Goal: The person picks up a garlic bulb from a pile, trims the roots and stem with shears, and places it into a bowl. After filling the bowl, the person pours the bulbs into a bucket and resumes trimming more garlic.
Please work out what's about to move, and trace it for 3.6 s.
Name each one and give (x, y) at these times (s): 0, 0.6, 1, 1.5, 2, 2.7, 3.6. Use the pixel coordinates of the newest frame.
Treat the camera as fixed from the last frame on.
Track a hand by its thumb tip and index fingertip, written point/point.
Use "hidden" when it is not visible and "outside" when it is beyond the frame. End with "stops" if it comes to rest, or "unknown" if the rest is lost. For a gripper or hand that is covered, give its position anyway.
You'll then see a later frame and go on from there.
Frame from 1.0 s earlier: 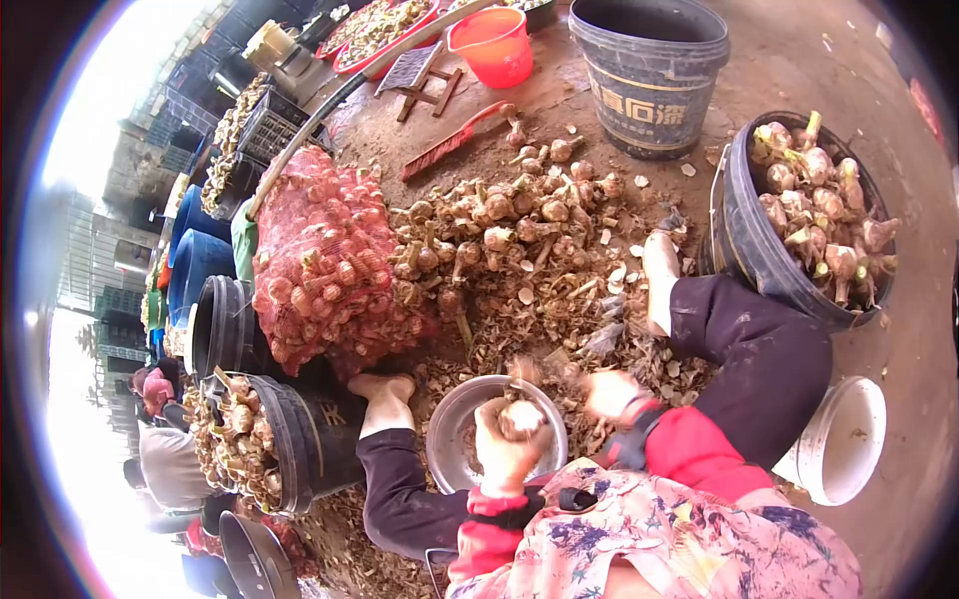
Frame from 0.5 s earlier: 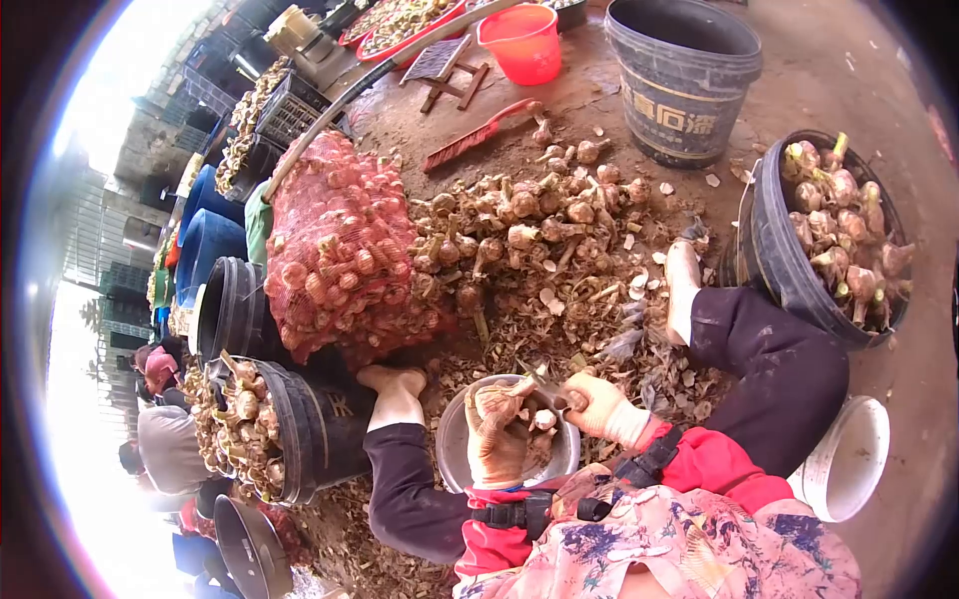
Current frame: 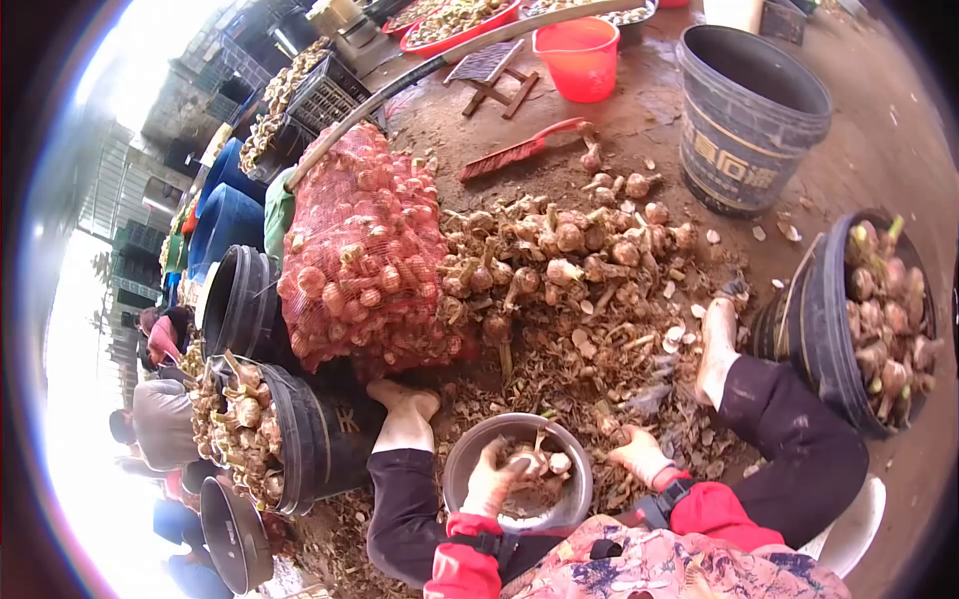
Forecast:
metal trimming blade: (608, 421) (623, 388) (566, 460) (574, 492) (581, 469) (593, 428) (651, 387)
brown garlic bulb with stem: (496, 326) (508, 340) (548, 439) (557, 472) (567, 534) (541, 473) (527, 465)
left hand: (521, 450)/(506, 436) (524, 355)/(501, 330) (569, 470)/(542, 418) (577, 502)/(547, 455) (562, 504)/(576, 487) (570, 492)/(531, 446) (504, 388)/(488, 368)
right hand: (610, 455)/(619, 438) (602, 428)/(605, 416) (588, 461)/(584, 451) (596, 485)/(583, 473) (643, 467)/(641, 461) (589, 467)/(584, 449) (624, 429)/(629, 414)

